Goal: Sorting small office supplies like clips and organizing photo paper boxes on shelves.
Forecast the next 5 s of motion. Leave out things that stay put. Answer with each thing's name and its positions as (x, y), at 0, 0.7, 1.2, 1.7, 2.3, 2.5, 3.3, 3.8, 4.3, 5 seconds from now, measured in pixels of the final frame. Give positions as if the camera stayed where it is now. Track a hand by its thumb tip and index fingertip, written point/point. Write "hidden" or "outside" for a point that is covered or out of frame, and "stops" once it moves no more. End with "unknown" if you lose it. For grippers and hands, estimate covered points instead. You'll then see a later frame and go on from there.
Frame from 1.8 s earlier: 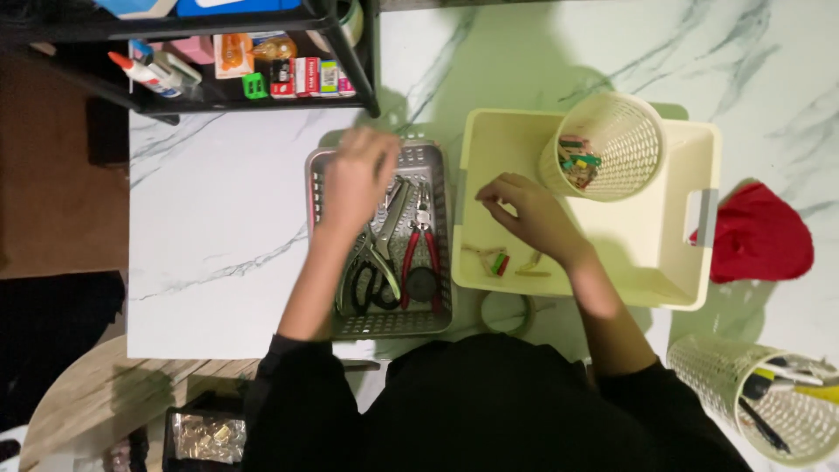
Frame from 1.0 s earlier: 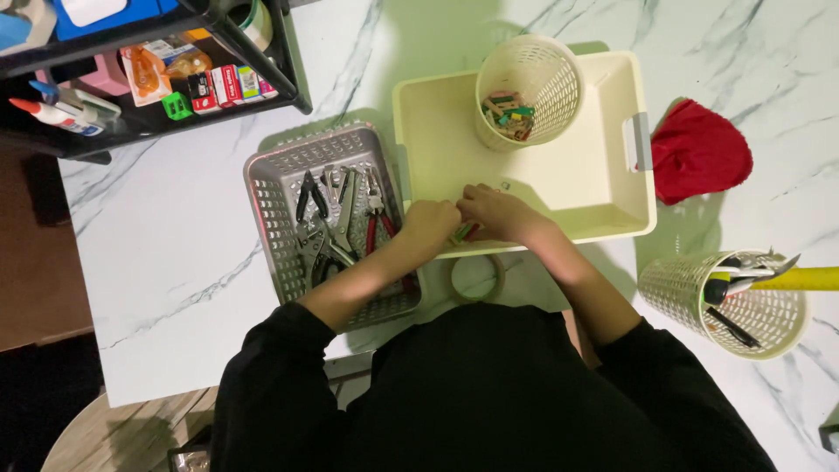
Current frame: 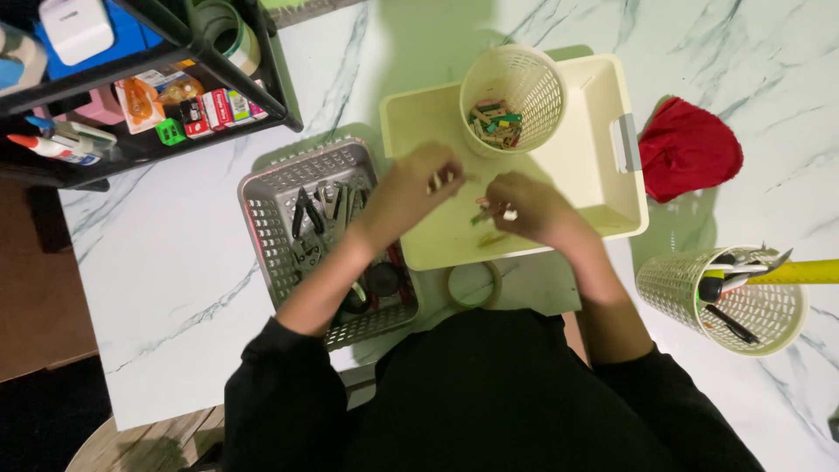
white mesh cup of clips: (511, 101) (511, 101) (511, 101) (511, 101) (511, 101) (511, 101) (511, 101) (511, 101) (511, 101) (505, 137)
bunch of small colored clothespins: (485, 210) (503, 132) hidden hidden hidden hidden hidden hidden hidden hidden
bunch of paper clips: (492, 236) (492, 236) (498, 205) (495, 217) (489, 211) (488, 210) (493, 209) (515, 167) (512, 100) hidden
left hand: (462, 188)/(456, 181) (484, 147)/(485, 138) (487, 240)/(489, 192) (484, 226)/(487, 202) (483, 222)/(482, 203) (483, 218)/(482, 205) (481, 213)/(482, 203) (503, 179)/(502, 167) (501, 107)/(506, 87) (482, 184)/(468, 162)
right hand: (498, 223)/(497, 210) (524, 143)/(528, 124) (505, 241)/(496, 186) (500, 231)/(498, 213) (488, 222)/(497, 206) (493, 218)/(498, 206) (499, 218)/(498, 204) (523, 180)/(530, 164) (518, 113)/(530, 100) (513, 186)/(507, 173)

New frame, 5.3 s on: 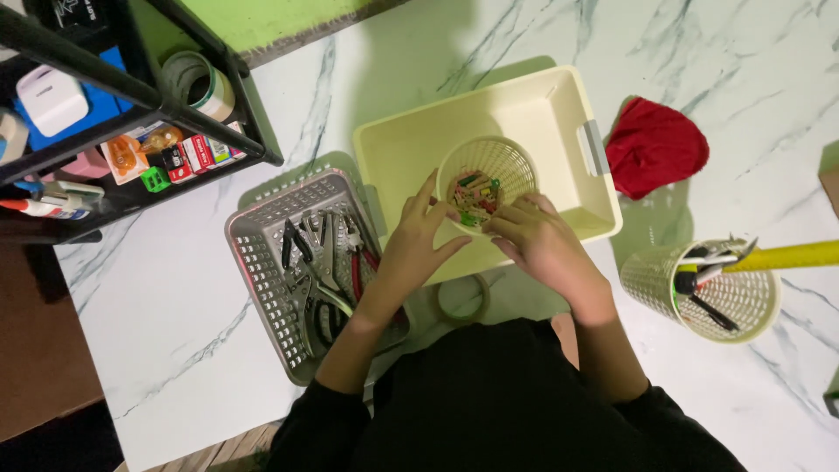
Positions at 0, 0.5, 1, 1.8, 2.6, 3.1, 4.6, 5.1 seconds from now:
white mesh cup of clips: (486, 184) (496, 212) (574, 293) (598, 274) stops
roll of tape: (460, 298) (460, 298) (460, 298) (464, 314) (196, 319) (141, 197) hidden (189, 137)
left hand: (470, 243)/(453, 223) (457, 279)/(447, 262) (547, 358)/(543, 341) (465, 329)/(468, 316) (237, 343)/(235, 326) (175, 225)/(169, 209) (196, 133)/(194, 122) (175, 162)/(169, 153)
right hand: (496, 244)/(489, 233) (508, 296)/(501, 279) (614, 399)/(633, 389) (494, 369)/(486, 351) (247, 338)/(231, 322) (243, 175)/(234, 176) (226, 107)/(214, 102) (208, 102)/(200, 88)

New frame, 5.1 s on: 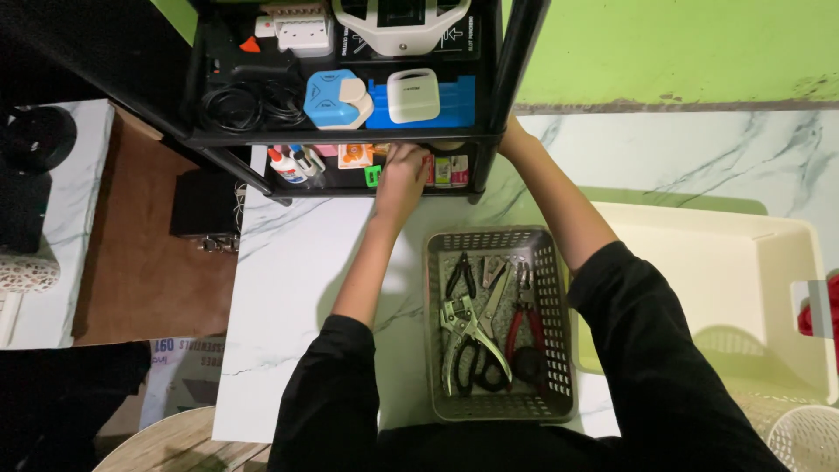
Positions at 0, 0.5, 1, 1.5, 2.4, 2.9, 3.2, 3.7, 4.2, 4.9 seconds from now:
roll of tape: (447, 146) (445, 148) (438, 171) stops
small pale pink stapler: hidden hidden hidden hidden (440, 359) (436, 314) (454, 153) outside outside (328, 243)
left hand: (426, 163)/(426, 153) (430, 164)/(431, 152) (436, 208)/(437, 194) (453, 328)/(454, 305) (432, 384)/(437, 362) (425, 326)/(432, 301) (436, 31)/(435, 12) outside outside (333, 241)/(327, 222)
right hand: (462, 120)/(460, 105) (458, 122)/(452, 112) (515, 139)/(512, 116) (527, 335)/(528, 309) (448, 393)/(439, 370) (443, 338)/(439, 318) (498, 80)/(501, 57) outside (385, 35)/outside (347, 256)/(332, 244)

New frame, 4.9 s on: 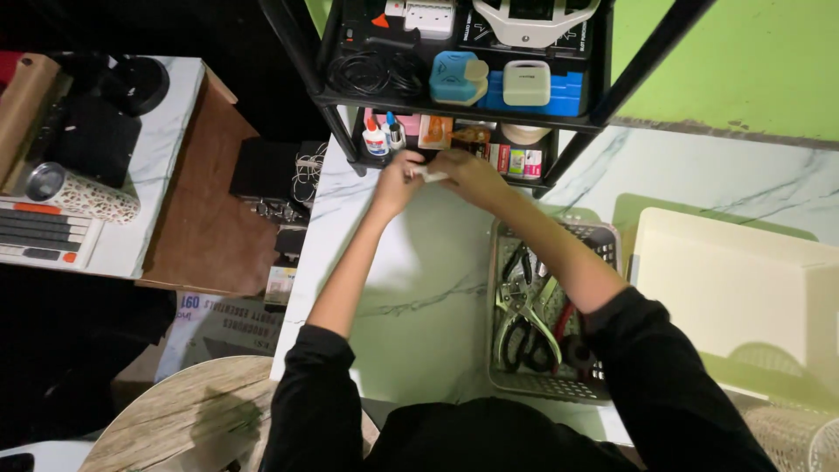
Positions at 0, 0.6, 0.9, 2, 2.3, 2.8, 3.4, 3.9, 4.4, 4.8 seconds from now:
white mesh cup of clips: (793, 441) (793, 441) (793, 441) (793, 441) (795, 450) (791, 437) (627, 274) (600, 40) outside outside
left hand: (422, 178)/(420, 160) (421, 195)/(417, 172) (437, 196)/(436, 172) outside outside outside (624, 355)/(603, 335) (565, 129)/(505, 59) outside outside
right hand: (443, 186)/(434, 171) (431, 174)/(426, 159) (451, 185)/(441, 165) outside outside outside (818, 372)/outside outside outside outside

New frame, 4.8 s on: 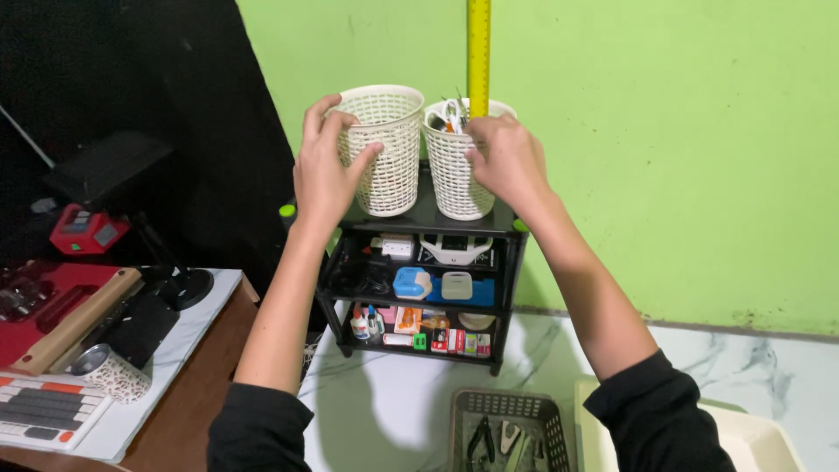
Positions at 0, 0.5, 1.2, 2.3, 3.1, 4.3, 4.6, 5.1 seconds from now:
white mesh cup of clips: (383, 148) (373, 152) (373, 167) hidden hidden hidden hidden hidden
gray basket of pliers and tools: (509, 434) (509, 434) (509, 434) (505, 468) (595, 465) (659, 339) (649, 315) (616, 302)
cream plastic bin: (695, 435) (695, 435) (695, 435) (695, 435) (695, 435) (695, 435) (792, 378) (761, 394)
left hand: (377, 147)/(349, 126) (374, 150)/(348, 129) (385, 247)/(374, 228) outside/(431, 470) outside/(499, 462) (583, 401)/(580, 394) (624, 434)/(615, 386) (603, 446)/(585, 397)
right hand: (469, 152)/(469, 133) (447, 163)/(442, 130) (447, 305)/(435, 281) outside outside (710, 380)/(701, 387) (685, 357)/(678, 359) (625, 334)/(619, 334)

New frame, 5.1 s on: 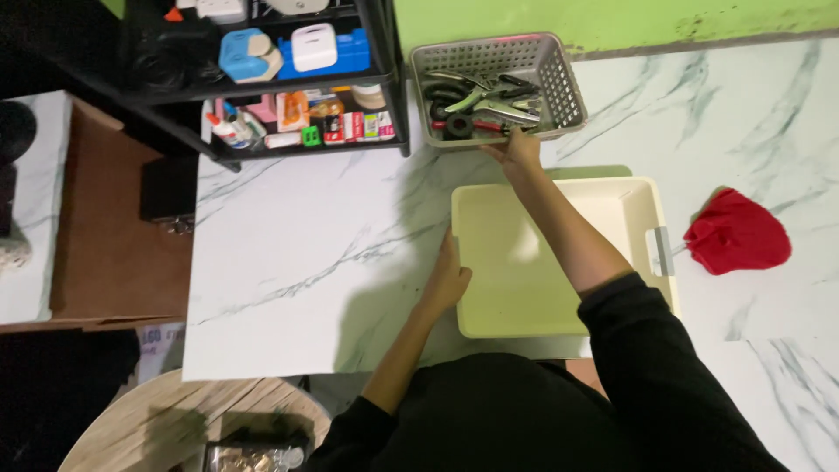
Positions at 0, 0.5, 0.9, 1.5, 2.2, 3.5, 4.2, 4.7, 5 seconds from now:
gray basket of pliers and tools: (497, 89) (493, 89) (471, 113) stops
cream plastic bin: (562, 257) (554, 254) (544, 258) (563, 260) (570, 266) (427, 284) (813, 208) outside outside
red cloth: (737, 233) (737, 233) (737, 233) (728, 247) (717, 361) stops
left hand: (466, 269)/(449, 223) (457, 264)/(441, 224) (459, 267)/(450, 221) (479, 261)/(473, 223) (478, 272)/(468, 242) (331, 352)/(310, 324) (746, 246)/(699, 206) outside outside
right hand: (510, 128)/(505, 128) (502, 132)/(499, 131) (632, 212)/(630, 188) (687, 266)/(719, 248) (702, 323)/(707, 312) (534, 295)/(548, 306) outside outside outside

